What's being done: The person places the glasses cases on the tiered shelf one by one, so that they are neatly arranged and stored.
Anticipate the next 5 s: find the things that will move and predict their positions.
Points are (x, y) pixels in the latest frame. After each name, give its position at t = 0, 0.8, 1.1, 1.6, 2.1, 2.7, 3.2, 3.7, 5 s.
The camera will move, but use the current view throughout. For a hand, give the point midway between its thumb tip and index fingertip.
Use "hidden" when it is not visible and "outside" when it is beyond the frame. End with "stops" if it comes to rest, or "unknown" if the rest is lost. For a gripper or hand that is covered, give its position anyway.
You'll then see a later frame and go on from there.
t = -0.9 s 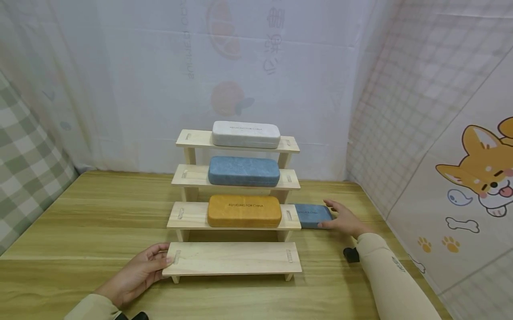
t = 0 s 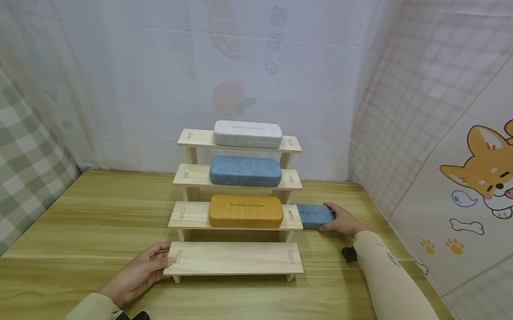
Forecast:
blue glasses case: (307, 215) (308, 215) (311, 215) (319, 214) (329, 214) (342, 215) (337, 221) (325, 235) (285, 253)
right hand: (328, 217) (328, 219) (332, 218) (341, 217) (354, 218) (369, 218) (364, 222) (352, 234) (311, 254)

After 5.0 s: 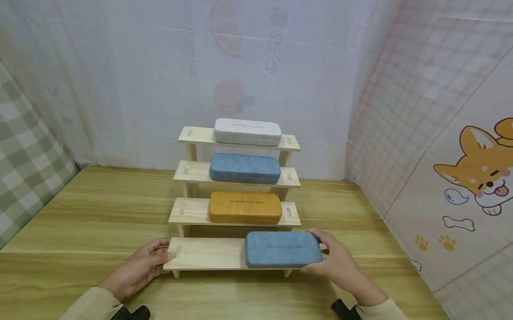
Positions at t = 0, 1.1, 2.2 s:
blue glasses case: (283, 249) (255, 251) (243, 249)
right hand: (308, 250) (280, 251) (269, 250)

